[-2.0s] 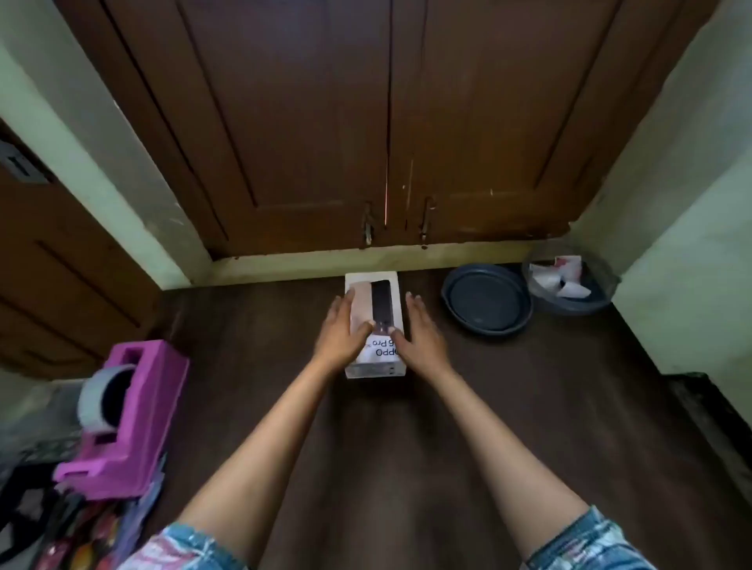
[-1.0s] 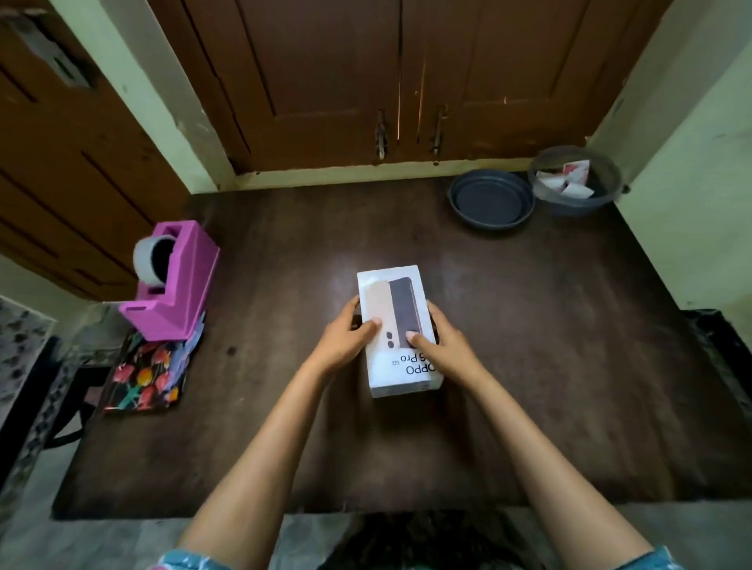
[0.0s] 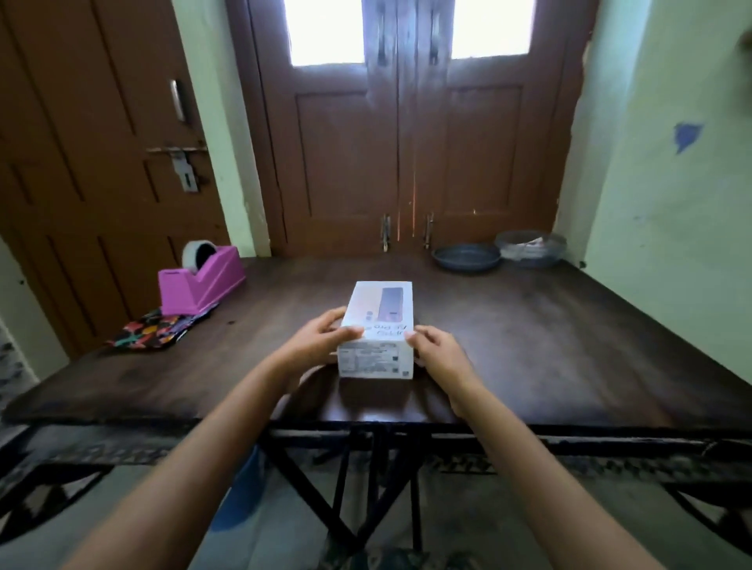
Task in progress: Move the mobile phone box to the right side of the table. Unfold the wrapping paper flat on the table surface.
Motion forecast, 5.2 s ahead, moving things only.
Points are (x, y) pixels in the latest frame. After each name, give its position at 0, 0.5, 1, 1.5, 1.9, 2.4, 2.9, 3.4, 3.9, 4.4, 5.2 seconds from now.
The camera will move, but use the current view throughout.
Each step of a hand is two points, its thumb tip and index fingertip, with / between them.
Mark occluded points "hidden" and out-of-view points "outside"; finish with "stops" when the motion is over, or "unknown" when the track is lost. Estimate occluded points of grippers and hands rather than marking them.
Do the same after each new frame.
white OPPO phone box: (378, 328) (401, 350) (529, 339) (605, 349) stops
pink tape dispenser: (202, 280) (202, 280) (202, 280) (202, 280) (202, 280) (202, 280) (202, 280) (197, 284) (212, 308) (210, 331) (214, 314)
tulip-print wrapping paper: (156, 330) (156, 330) (156, 330) (156, 330) (156, 330) (156, 330) (156, 330) (169, 334) (186, 370) (165, 427) (125, 414)
left hand: (361, 332)/(361, 311) (370, 319)/(356, 322) (512, 341)/(496, 310) (582, 347)/(566, 316) (573, 336)/(554, 307) (250, 311)/(247, 300) (142, 318)/(126, 324) (154, 324)/(135, 327) (164, 366)/(152, 360) (146, 416)/(127, 425) (100, 392)/(74, 392)
right hand: (404, 333)/(396, 337) (438, 315)/(459, 307) (579, 316)/(583, 300) (651, 330)/(670, 313) (647, 320)/(656, 314) (304, 304)/(315, 288) (185, 302)/(205, 280) (179, 290)/(197, 275) (196, 316)/(220, 295) (193, 341)/(216, 320) (220, 323)/(232, 310)

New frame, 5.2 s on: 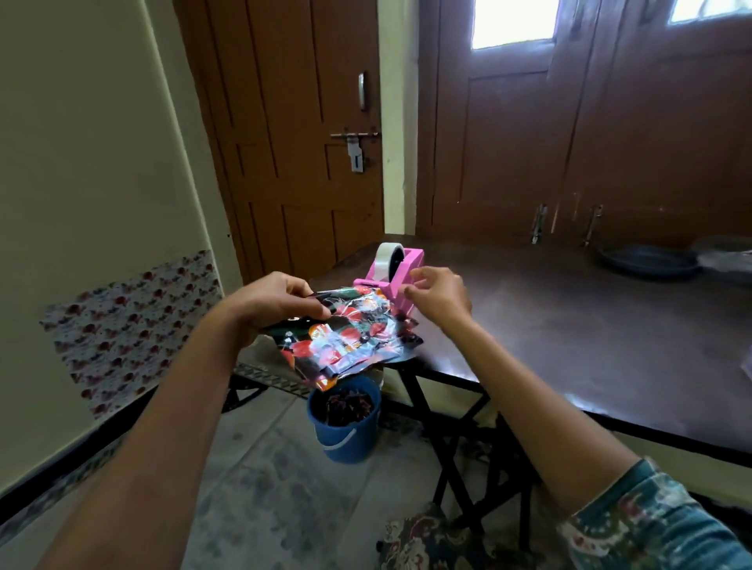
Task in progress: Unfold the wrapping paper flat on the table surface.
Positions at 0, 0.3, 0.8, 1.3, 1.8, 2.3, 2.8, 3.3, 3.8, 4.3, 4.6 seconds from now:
pink tape dispenser: (391, 275) (385, 292) stops
tulip-print wrapping paper: (345, 336) (488, 308) (569, 279) (582, 276) (583, 269) (570, 276) (572, 298) (569, 285) (570, 309) (565, 301) (583, 299)
left hand: (332, 315)/(318, 311) (451, 297)/(446, 298) (521, 294)/(504, 257) (564, 310)/(565, 295) (556, 295)/(560, 297) (514, 276)/(522, 271) (566, 283)/(539, 279) (508, 273)/(510, 265) (546, 276)/(517, 276) (509, 278)/(502, 274) (492, 271)/(488, 266)
right hand: (402, 282)/(410, 273) (539, 262)/(535, 267) (582, 296)/(577, 288) (589, 277)/(584, 280) (577, 285)/(582, 279) (599, 305)/(593, 298) (588, 310)/(579, 291) (602, 302)/(608, 297) (587, 281)/(592, 287) (601, 296)/(610, 296) (629, 287)/(638, 287)

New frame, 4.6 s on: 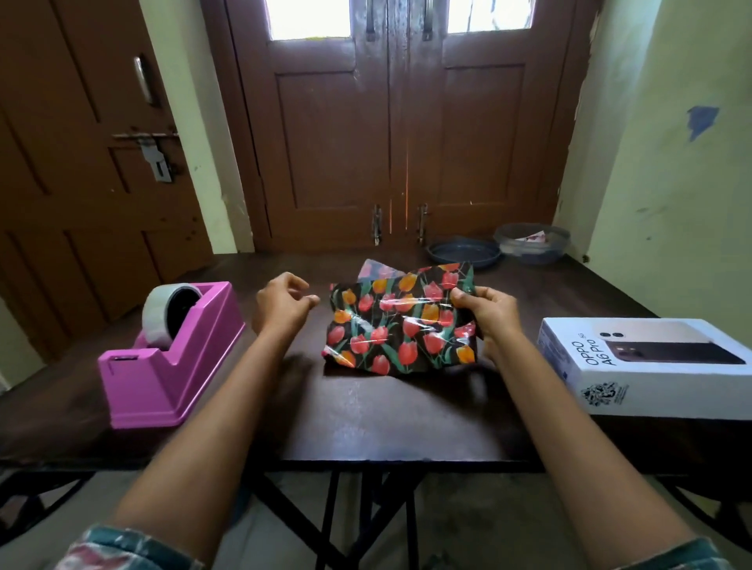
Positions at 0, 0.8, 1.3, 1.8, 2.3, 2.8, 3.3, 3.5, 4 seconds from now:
tulip-print wrapping paper: (402, 321) (384, 283) (387, 279) (381, 290) (382, 289) (386, 294) (379, 295) (379, 303) (392, 322)
left hand: (318, 296)/(312, 290) (374, 259)/(383, 263) (349, 267)/(359, 272) (383, 272)/(377, 272) (370, 275)/(359, 270) (350, 267)/(357, 273) (307, 282)/(300, 276) (307, 290)/(326, 275) (391, 277)/(382, 268)
right hand: (446, 295)/(453, 294) (392, 282)/(387, 276) (415, 268)/(410, 274) (387, 277)/(384, 283) (408, 275)/(401, 277) (406, 247)/(435, 241) (454, 266)/(454, 269) (450, 288)/(431, 258) (413, 274)/(410, 272)

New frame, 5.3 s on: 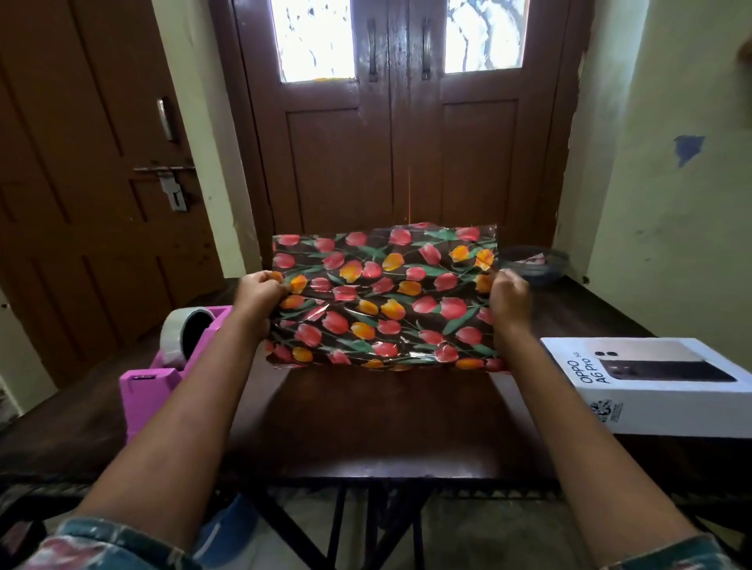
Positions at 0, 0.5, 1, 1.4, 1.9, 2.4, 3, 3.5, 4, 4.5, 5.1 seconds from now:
tulip-print wrapping paper: (384, 299) (379, 364) (374, 433) (374, 374) (383, 368) (388, 365) (381, 366) (379, 365) (380, 367) (373, 366) (374, 369)

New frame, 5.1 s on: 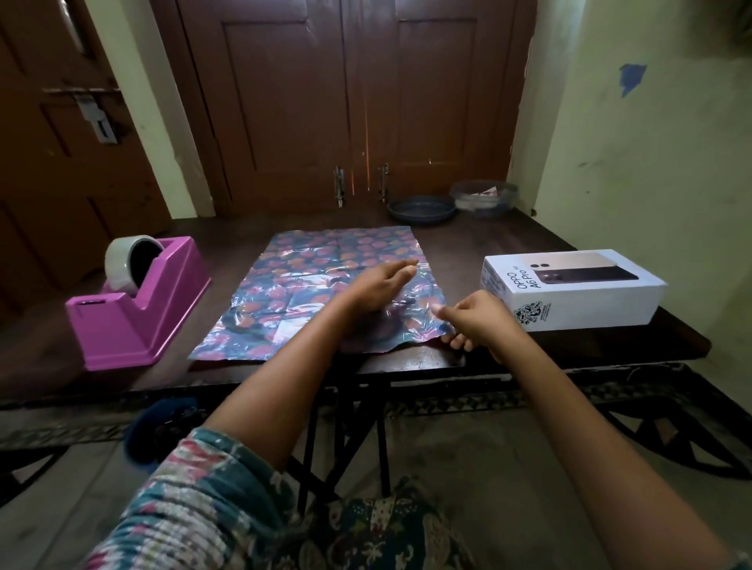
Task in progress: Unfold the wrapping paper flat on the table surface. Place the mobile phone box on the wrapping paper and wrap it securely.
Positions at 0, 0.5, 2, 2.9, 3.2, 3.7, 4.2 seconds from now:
white OPPO phone box: (570, 289) (570, 289) (558, 290) (346, 252) (347, 261) stops
tulip-print wrapping paper: (333, 289) (341, 285) (339, 294) (339, 294) (339, 294) (349, 300) (353, 303)
left hand: (413, 271)/(415, 263) (354, 309)/(342, 285) (540, 273)/(481, 246) (318, 240)/(310, 243) (312, 242)/(305, 252) (289, 233)/(276, 247) (296, 231)/(273, 233)
right hand: (434, 304)/(442, 329) (437, 298)/(457, 292) (615, 269)/(655, 268) (372, 238)/(399, 230) (376, 245)/(399, 239) (402, 224)/(413, 231) (397, 207)/(404, 218)

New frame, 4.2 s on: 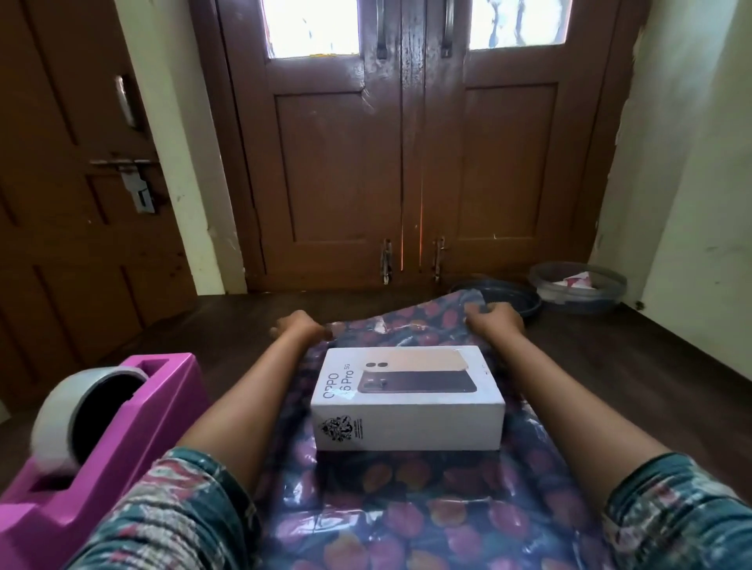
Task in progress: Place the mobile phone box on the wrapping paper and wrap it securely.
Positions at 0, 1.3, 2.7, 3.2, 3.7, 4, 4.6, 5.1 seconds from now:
tulip-print wrapping paper: (411, 461) outside (405, 529) (413, 526) (414, 527) (417, 518) (417, 515) (419, 537)
left hand: (333, 328)/(305, 328) (365, 391)/(377, 337) (391, 399)/(411, 357) (390, 395)/(409, 352) (396, 420)/(409, 372) (374, 444)/(398, 415) (396, 432)/(393, 397) (313, 394)/(333, 374)
right hand: (467, 304)/(474, 317) (446, 393)/(432, 334) (411, 476)/(435, 376) (412, 459)/(433, 361) (413, 467)/(444, 374) (448, 452)/(451, 405) (455, 423)/(446, 391) (407, 437)/(402, 371)

